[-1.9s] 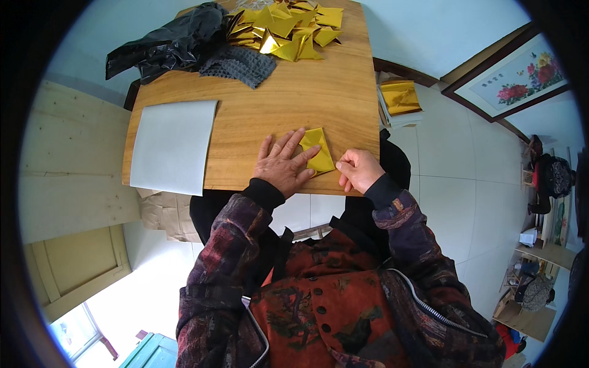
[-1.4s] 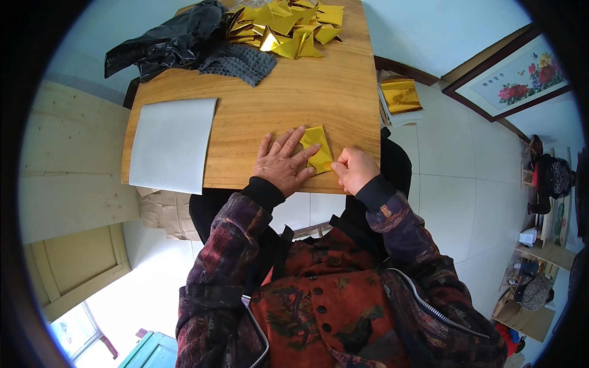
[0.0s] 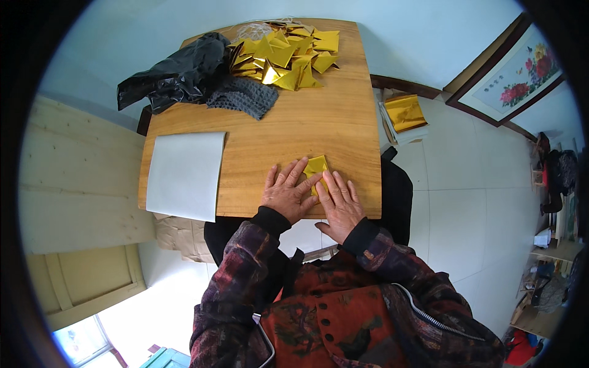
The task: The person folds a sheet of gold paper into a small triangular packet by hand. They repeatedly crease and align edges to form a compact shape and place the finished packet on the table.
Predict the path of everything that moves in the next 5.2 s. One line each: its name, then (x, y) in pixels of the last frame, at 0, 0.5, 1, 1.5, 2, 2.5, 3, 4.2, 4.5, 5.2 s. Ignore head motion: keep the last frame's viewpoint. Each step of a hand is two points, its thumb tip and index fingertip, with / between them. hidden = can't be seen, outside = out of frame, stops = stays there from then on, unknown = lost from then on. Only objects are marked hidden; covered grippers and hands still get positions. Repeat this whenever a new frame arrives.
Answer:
folded gold paper packet: (317, 175) (317, 180) (318, 176) (318, 177) (320, 183) (321, 202) (324, 224) (312, 198) (311, 185) (311, 179)
left hand: (316, 198)/(318, 173) (301, 199)/(314, 171) (294, 184)/(312, 168) (300, 192)/(309, 173) (310, 182)/(306, 165) (303, 196)/(305, 186) (307, 234)/(311, 200) (307, 209)/(305, 176) (312, 190)/(308, 165) (302, 185)/(298, 158)
right hand: (320, 224)/(319, 183) (319, 220)/(310, 186) (322, 219)/(301, 192) (316, 219)/(319, 184) (327, 202)/(325, 184) (331, 204)/(334, 191) (344, 209)/(346, 217) (326, 190)/(323, 182) (322, 165)/(324, 162) (316, 221)/(320, 169)

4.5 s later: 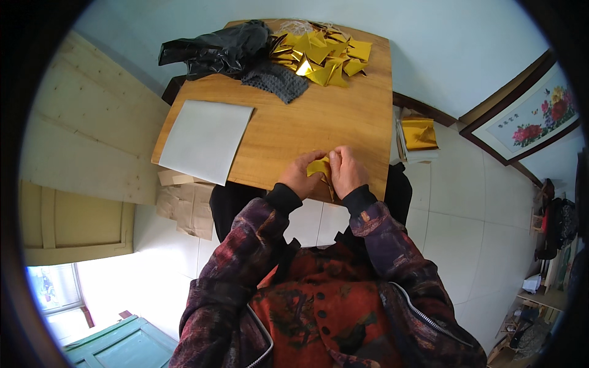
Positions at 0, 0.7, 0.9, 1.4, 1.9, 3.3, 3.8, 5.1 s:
left hand: (322, 177)/(322, 153) (313, 171)/(315, 146) (316, 171)/(318, 147) (318, 179)/(325, 154) (320, 188)/(325, 159) stops
right hand: (335, 156)/(337, 155) (319, 208)/(333, 159) unknown

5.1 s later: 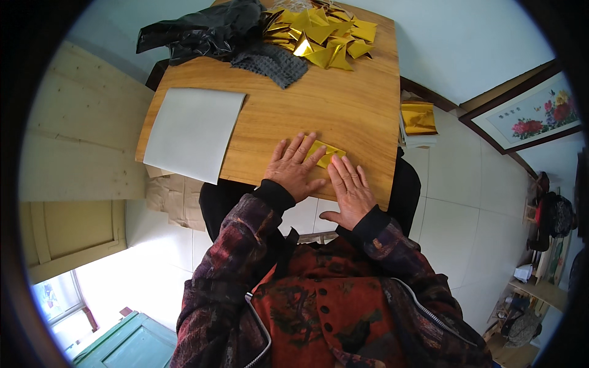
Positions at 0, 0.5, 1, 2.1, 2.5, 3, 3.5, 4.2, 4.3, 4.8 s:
folded gold paper packet: (326, 156) (322, 156) (317, 154) (324, 177) (325, 210) (330, 261) (325, 254) (321, 222) (318, 219) (344, 116)
left hand: (323, 181)/(322, 147) (323, 180)/(322, 146) (312, 180)/(304, 142) (293, 186)/(311, 162) (296, 192)/(299, 185) (304, 223)/(309, 226) (308, 219)/(311, 222) (301, 202)/(309, 208) (299, 201)/(307, 207) (260, 208)/(257, 210)
right hand: (322, 215)/(331, 164) (316, 205)/(329, 152) (320, 200)/(327, 152) (337, 203)/(331, 176) (338, 200)/(340, 192) (345, 227)/(350, 218) (337, 232)/(332, 222) (336, 213)/(331, 204) (335, 213)/(328, 203) (359, 129)/(359, 132)

